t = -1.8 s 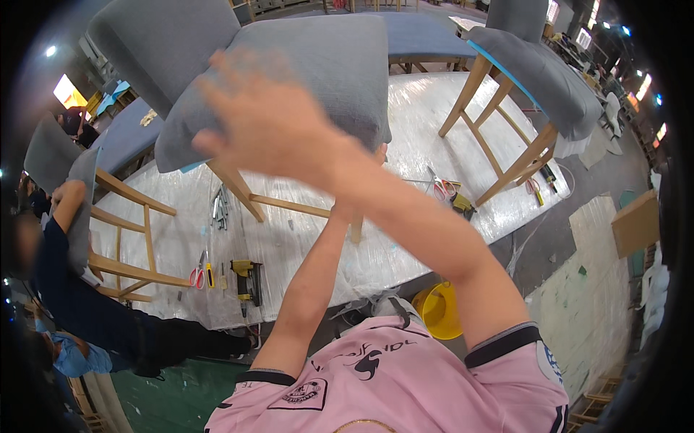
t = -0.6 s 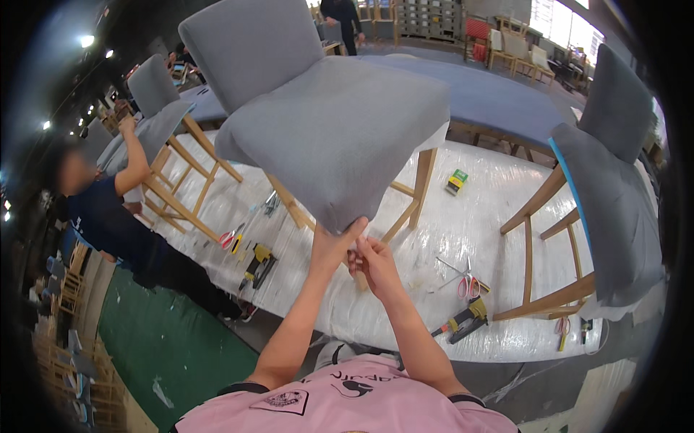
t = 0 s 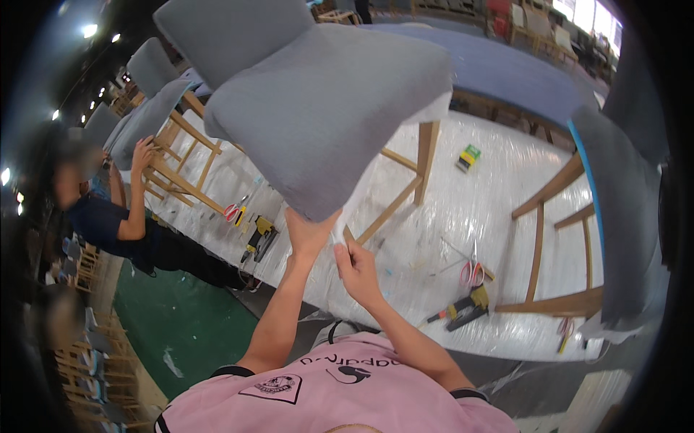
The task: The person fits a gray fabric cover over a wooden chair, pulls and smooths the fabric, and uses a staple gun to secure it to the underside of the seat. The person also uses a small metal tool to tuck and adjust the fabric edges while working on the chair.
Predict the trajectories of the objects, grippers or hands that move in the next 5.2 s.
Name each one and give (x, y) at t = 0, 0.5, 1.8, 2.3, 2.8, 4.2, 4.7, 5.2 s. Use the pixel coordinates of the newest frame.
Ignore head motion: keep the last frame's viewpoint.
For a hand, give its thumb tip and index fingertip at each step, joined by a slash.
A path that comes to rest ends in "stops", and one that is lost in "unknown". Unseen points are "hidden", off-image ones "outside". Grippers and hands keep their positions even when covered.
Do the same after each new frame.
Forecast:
gray fabric seat cover: (325, 114) (307, 116) (307, 116) (307, 116) (307, 116) (315, 99) (327, 97) (326, 102)
long yellow-handled screwdriver: (471, 260) (471, 260) (476, 252) (416, 330) (334, 290) (360, 308) (347, 310) (335, 297)
small tuft of white padding: (339, 237) (355, 302) (308, 302) (342, 300) (324, 273) hidden hidden (350, 260)
left hand: (338, 202)/(318, 192) (342, 276)/(328, 267) (307, 303)/(312, 296) (341, 302)/(347, 295) (322, 285)/(336, 266) (356, 213)/(364, 205) (344, 199)/(350, 192) (325, 192)/(325, 188)
right hand: (338, 250)/(342, 264) (353, 306)/(356, 293) (483, 270)/(489, 271) (430, 327)/(428, 321) (332, 285)/(340, 282) (359, 297)/(372, 295) (350, 293)/(360, 292) (342, 264)/(353, 259)

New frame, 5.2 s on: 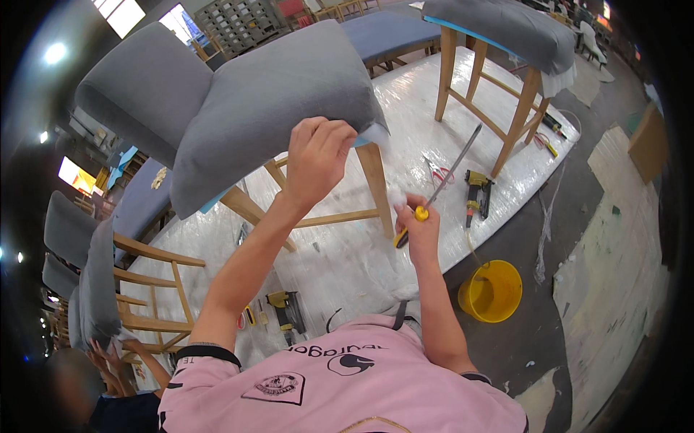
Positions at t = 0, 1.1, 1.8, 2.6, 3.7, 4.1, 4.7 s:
long yellow-handled screwdriver: (432, 200) (390, 138) (375, 193) (368, 199) (325, 184) (333, 181) (311, 183)
small tuft of white padding: (397, 199) (375, 137) hidden hidden hidden hidden hidden
left hand: (350, 140)/(349, 134) (341, 126)/(341, 129) (341, 130)/(340, 131) (342, 130)/(343, 131) (377, 110)/(368, 74) (379, 114)/(369, 82) (380, 108)/(370, 83)
right hand: (396, 206)/(398, 199) (378, 152)/(381, 158) (384, 205)/(379, 222) (373, 210)/(366, 230) (328, 188)/(308, 208) (335, 184)/(318, 207) (323, 176)/(301, 191)

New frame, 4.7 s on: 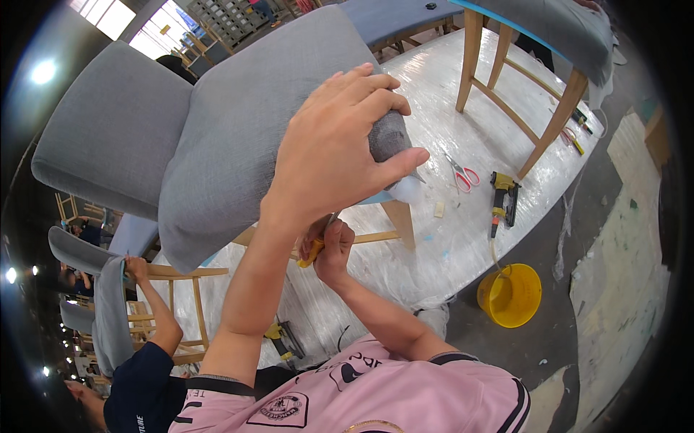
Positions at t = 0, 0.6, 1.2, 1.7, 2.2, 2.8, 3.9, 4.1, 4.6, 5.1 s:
gray fabric seat cover: (260, 124) (256, 130) (257, 119) (254, 120) (269, 119) (274, 115) (278, 135) (286, 145) (308, 157) (296, 137)
long yellow-handled screwdriver: (323, 233) (309, 243) (317, 249) (364, 234) (324, 244) (337, 244) hidden hidden hidden (456, 191)
left hand: (412, 151)/(398, 114) (414, 150)/(398, 115) (416, 152)/(401, 107) (414, 151)/(400, 96) (410, 149)/(402, 99) (405, 153)/(397, 99) (370, 176)/(388, 190) (376, 189)/(393, 201) (390, 204)/(406, 210) (389, 184)/(355, 184)
right hand: (337, 227)/(312, 239) (334, 221)/(309, 236) (341, 228)/(315, 247) (368, 226)/(352, 254) (343, 230)/(314, 249) (339, 245)/(329, 266) (400, 156)/(409, 189) (405, 151)/(413, 182) (408, 173)/(419, 207) (400, 177)/(405, 206)

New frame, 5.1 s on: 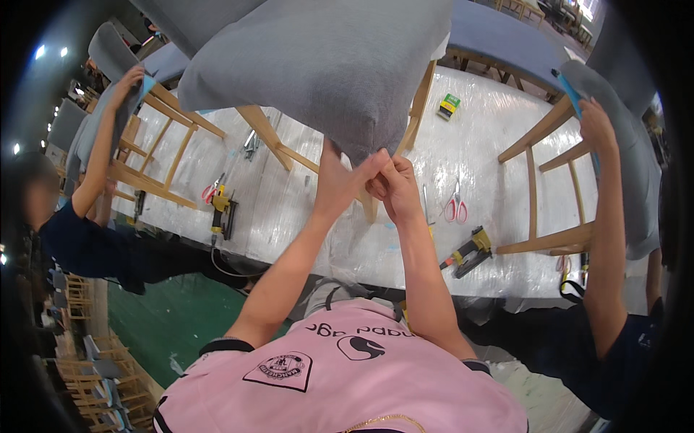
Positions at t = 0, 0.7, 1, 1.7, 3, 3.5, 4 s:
gray fabric seat cover: (331, 65) (346, 65) (338, 62) (319, 91) (322, 88) (333, 92) (339, 91)
small tuft of white padding: hidden hidden hidden hidden (400, 267) (415, 205) (360, 176)
left hand: (372, 148)/(352, 131) (388, 163)/(370, 127) (378, 163)/(351, 121) (339, 186)/(318, 157) (361, 172)/(344, 162) (345, 202)/(355, 183) (347, 156)/(339, 152)
right hand: (385, 151)/(373, 176) (293, 96)/(289, 43) (239, 123)/(225, 92) (346, 190)/(365, 168) (386, 260)/(391, 259) (408, 212)/(408, 206) (363, 170)/(350, 163)

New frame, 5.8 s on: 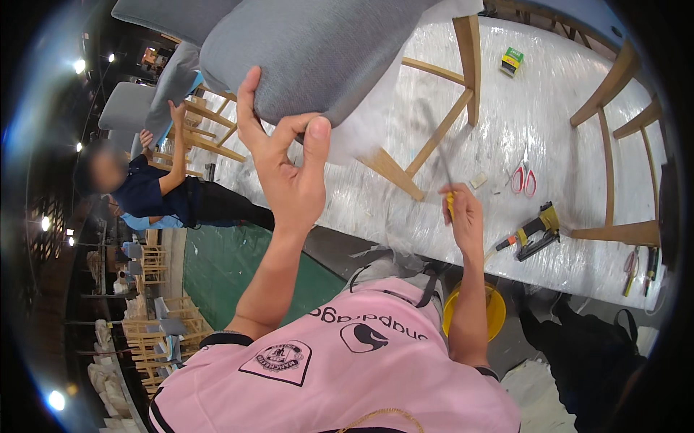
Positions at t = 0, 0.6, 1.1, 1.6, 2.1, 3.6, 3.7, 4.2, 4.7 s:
gray fabric seat cover: (309, 54) (307, 39) (318, 36) (316, 35) (321, 40) (306, 32) (309, 35) (320, 48) (323, 29)
long yellow-handled screwdriver: (447, 179) (410, 151) (400, 144) (389, 117) (397, 103) hidden (477, 163) stops
left hand: (326, 123)/(327, 127) (335, 117)/(333, 122) (346, 127)/(340, 130) (354, 134)/(346, 135) (356, 135)/(347, 137) (330, 132)/(350, 156) (332, 139)/(356, 157) (335, 144)/(346, 151) (346, 88)/(303, 60)
right hand: (455, 193)/(446, 193) (426, 166)/(429, 170) (414, 155)/(417, 157) (386, 120)/(395, 121) (390, 109)/(407, 106) (366, 119)/(364, 151) (368, 130)/(368, 157) (362, 139)/(365, 159) (362, 150)/(362, 167)

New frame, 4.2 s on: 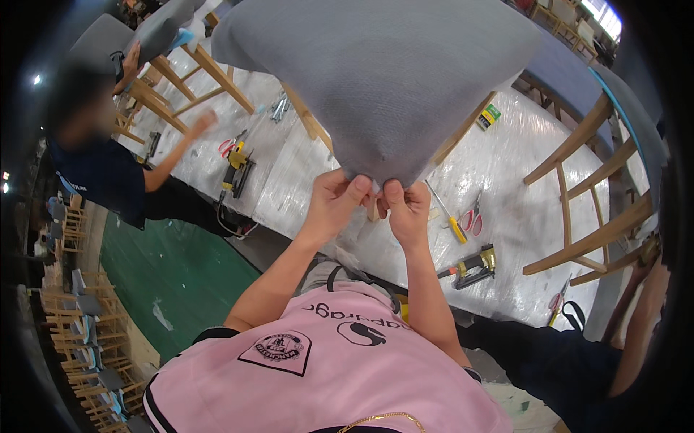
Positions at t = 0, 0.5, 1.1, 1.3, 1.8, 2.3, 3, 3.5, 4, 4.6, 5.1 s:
gray fabric seat cover: (380, 76) (399, 64) (424, 78) (423, 83) (422, 77) (422, 80) (421, 69) (422, 70) (425, 72) (418, 67) (418, 72)
long yellow-handled screwdriver: (447, 213) (447, 213) (439, 214) (438, 216) (433, 202) (429, 181) (428, 169) (431, 164) (434, 155) (452, 142) (453, 135)
left hand: (360, 178)/(360, 184) (411, 139)/(401, 103) (399, 135)/(390, 101) (395, 134)/(378, 96) (396, 130)/(381, 94) (396, 129)/(386, 93) (394, 132)/(387, 99) (397, 132)/(389, 97) (408, 137)/(398, 101) stops
right hand: (391, 183)/(376, 197) (376, 187)/(366, 201) (437, 227)/(444, 219) (439, 228)/(442, 223) (430, 213)/(425, 218) (427, 189)/(426, 191) (420, 172)/(419, 170) (421, 166)/(421, 165) (419, 155)/(420, 149) (429, 144)/(439, 133) (429, 142)/(441, 131)

